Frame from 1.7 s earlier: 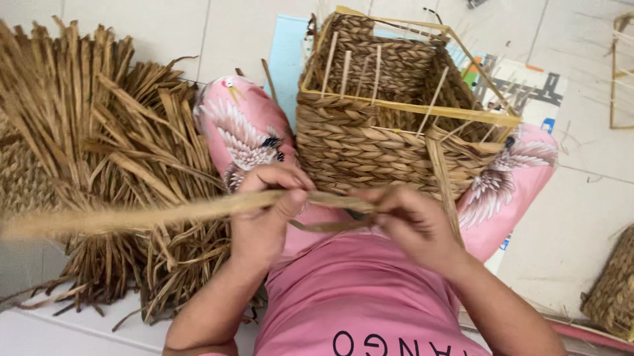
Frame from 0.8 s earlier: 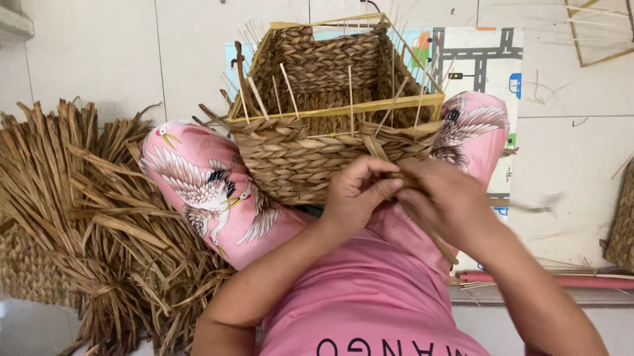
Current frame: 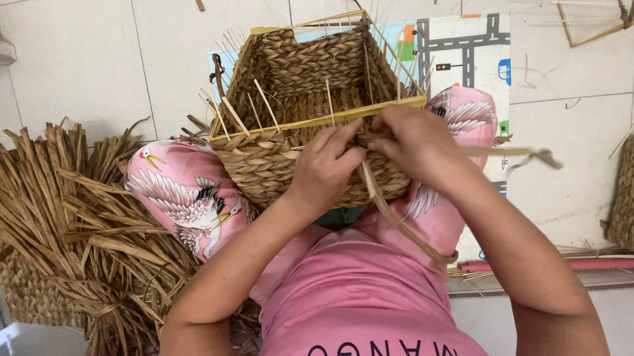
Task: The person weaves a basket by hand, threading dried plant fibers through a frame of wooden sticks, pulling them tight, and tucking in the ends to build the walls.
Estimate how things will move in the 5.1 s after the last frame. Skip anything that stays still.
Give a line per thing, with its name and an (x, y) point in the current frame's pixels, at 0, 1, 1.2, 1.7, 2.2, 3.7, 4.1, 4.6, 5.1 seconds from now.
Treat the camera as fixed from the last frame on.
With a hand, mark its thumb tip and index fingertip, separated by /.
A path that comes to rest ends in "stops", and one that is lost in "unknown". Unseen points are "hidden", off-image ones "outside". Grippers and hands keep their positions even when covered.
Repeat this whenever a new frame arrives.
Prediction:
woven rectangular basket with stick frame: (315, 114) (314, 114) (312, 117) (309, 121) stops
long dried fiber strand: (466, 151) (435, 144) (436, 152) (468, 161) (349, 88) (426, 117) (411, 154) (403, 159) (427, 204)
dried fiber strand with dark tip: (396, 222) (396, 222) (384, 199) (470, 81) (485, 130) (510, 120) (501, 86) (518, 101) (506, 151)
left hand: (356, 157)/(355, 152) (359, 127)/(355, 119) (367, 142)/(370, 135) (362, 133)/(355, 124) (364, 139)/(370, 126) (374, 128)/(375, 127) (375, 128)/(374, 129) (375, 136)/(377, 126) (376, 131)/(381, 127)
right hand: (373, 144)/(384, 128) (396, 146)/(397, 130) (364, 193)/(378, 184) (387, 136)/(385, 132) (383, 153)/(380, 160) (421, 117)/(430, 109) (400, 153)/(410, 150) (383, 155)/(389, 135) (394, 165)/(400, 150)

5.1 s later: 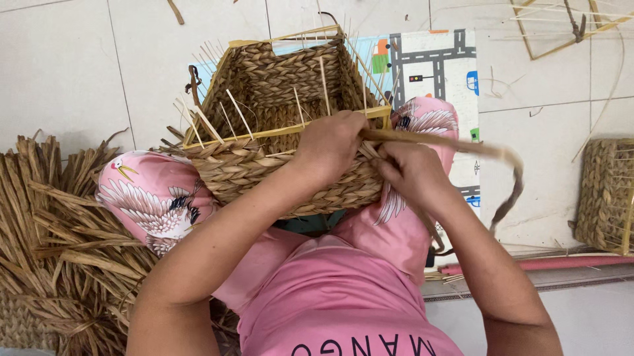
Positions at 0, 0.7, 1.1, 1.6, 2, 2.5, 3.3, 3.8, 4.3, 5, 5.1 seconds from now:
long dried fiber strand: (408, 203) (394, 204) (391, 205) (390, 211) (401, 103) (439, 149) (410, 238) (388, 242) (376, 203) (449, 101) (483, 105)
dried fiber strand with dark tip: (475, 148) (476, 97) (440, 111) (419, 145) (413, 139) (399, 164) (430, 175) (418, 168) (419, 171) stops
left hand: (358, 133)/(362, 129) (352, 125)/(352, 119) (364, 135)/(358, 135) (362, 130)/(362, 111) (364, 126)/(363, 125) (366, 134)/(372, 122) (372, 123)/(370, 121) (381, 141)/(367, 122) (363, 134)/(368, 119) (364, 146)/(367, 114) (366, 129)/(364, 102)
right hand: (376, 166)/(381, 151) (379, 144)/(376, 142) (391, 126)/(397, 105) (376, 164)/(390, 151) (393, 117)/(399, 111) (388, 136)/(393, 130) (389, 122)/(384, 116) (405, 102)/(407, 99) (423, 102)/(426, 83) (518, 74)/(510, 80) (566, 84)/(550, 85)

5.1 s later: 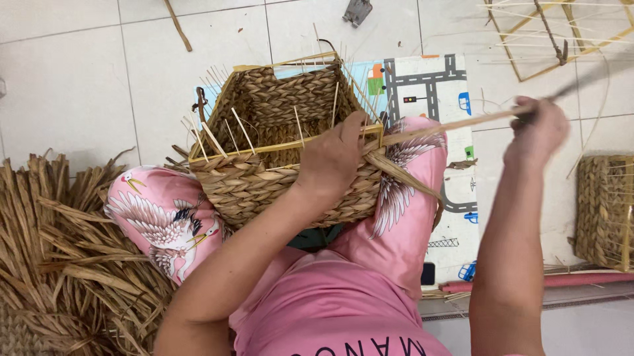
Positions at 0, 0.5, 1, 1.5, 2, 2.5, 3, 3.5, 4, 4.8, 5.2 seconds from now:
woven rectangular basket with stick frame: (287, 144) (287, 142) (310, 144) (362, 166) (360, 161) (356, 162) (357, 162) (355, 157) (355, 156) (357, 159) (350, 159)
long dried fiber strand: (471, 122) (508, 103) (445, 138) (388, 216) (376, 214) (342, 190) (324, 211) (331, 220) (322, 135) (365, 158) (361, 163)
dried fiber strand with dark tip: (414, 183) (418, 183) (453, 164) (363, 193) (340, 187) (313, 158) (334, 173) (313, 172) (318, 169) (337, 204) (335, 203)
left hand: (360, 142)/(358, 117) (397, 127)/(397, 125) (375, 162)/(378, 155) (266, 160)/(268, 152) (253, 156)/(257, 148) (264, 160)/(260, 155) (258, 161)/(252, 154) (264, 155)/(262, 155) (270, 164)/(272, 158) (274, 161)/(273, 158) (271, 154)/(274, 146)
right hand: (545, 101)/(530, 103) (424, 171)/(415, 174) (463, 138)/(453, 127) (442, 122)/(468, 117) (436, 143)/(461, 138) (304, 200)/(298, 186) (277, 166)/(277, 169) (291, 163)/(296, 157) (306, 147)/(309, 149) (309, 153)/(306, 138) (331, 163)/(342, 167)

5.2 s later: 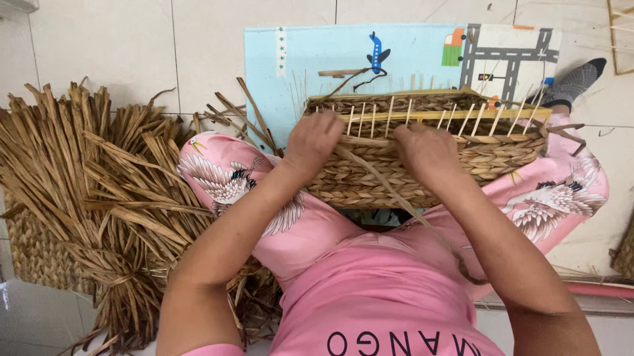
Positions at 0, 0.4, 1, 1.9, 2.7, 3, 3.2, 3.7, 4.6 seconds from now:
long dried fiber strand: (426, 153) (469, 149) (419, 183) (467, 173) (500, 191) (499, 182) (501, 182) (501, 172) (439, 185)
dried fiber strand with dark tip: (396, 196) (430, 146) (479, 164) (477, 141) (407, 182) (397, 172) (399, 173) (454, 150) (502, 151)
left hand: (332, 133)/(337, 125) (342, 138)/(342, 136) (343, 134)/(343, 132) (349, 139)/(352, 136) (349, 137)/(351, 137) (355, 128)/(351, 129) (363, 136)/(369, 130) (358, 145)/(364, 137) (363, 137)/(363, 138)
right hand: (393, 150)/(403, 155) (383, 131)/(381, 123) (351, 153)/(351, 155) (383, 135)/(387, 132) (388, 133)/(386, 131) (395, 150)/(398, 144) (399, 144)/(404, 137) (397, 134)/(394, 132) (385, 143)/(383, 140)

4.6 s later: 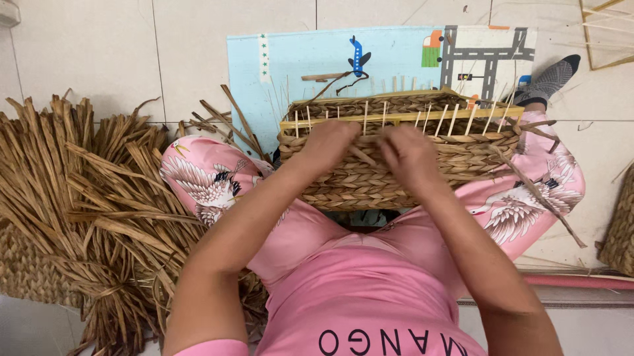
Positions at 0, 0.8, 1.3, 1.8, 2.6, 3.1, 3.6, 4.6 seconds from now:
long dried fiber strand: (426, 183) (496, 122) (478, 102) (440, 145) (453, 143) (440, 173) (438, 176) (459, 88)
dried fiber strand with dark tip: (485, 148) (427, 151) (471, 151) (390, 163) (448, 124) (442, 103) (454, 151) (397, 165)
left hand: (350, 138)/(350, 139) (365, 136)/(362, 134) (355, 136)/(354, 133) (362, 133)/(357, 136) (369, 129)/(368, 129) (374, 132)/(373, 130) (373, 130)/(369, 137) (382, 133)/(380, 128)
right hand: (371, 144)/(369, 140) (389, 132)/(392, 128) (373, 142)/(367, 138) (398, 143)/(401, 138) (387, 150)/(389, 148) (386, 145)/(380, 150) (415, 146)/(423, 147) (391, 148)/(398, 157)

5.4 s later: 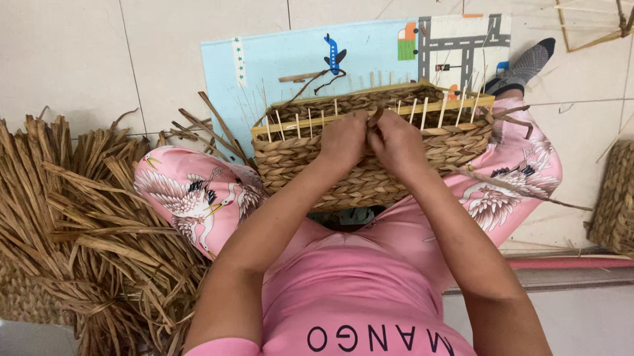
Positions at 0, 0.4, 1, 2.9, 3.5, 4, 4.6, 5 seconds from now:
long dried fiber strand: (485, 179) (488, 182) (485, 181) (460, 182) (460, 182) (460, 182) (460, 182) hidden
dried fiber strand with dark tip: (381, 117) (380, 122) (435, 121) (427, 125) stops
wide flat dried fiber strand: hidden hidden hidden (114, 230) (35, 223) (276, 167) (421, 141) (463, 172)
left hand: (360, 133)/(359, 125) (360, 132)/(358, 130) (367, 129)/(363, 129) (136, 219)/(136, 225) (56, 212)/(59, 214) (202, 171)/(202, 165) (289, 143)/(290, 127) (379, 151)/(385, 143)
right hand: (373, 132)/(375, 127) (376, 133)/(379, 126) (455, 116)/(451, 114) unknown

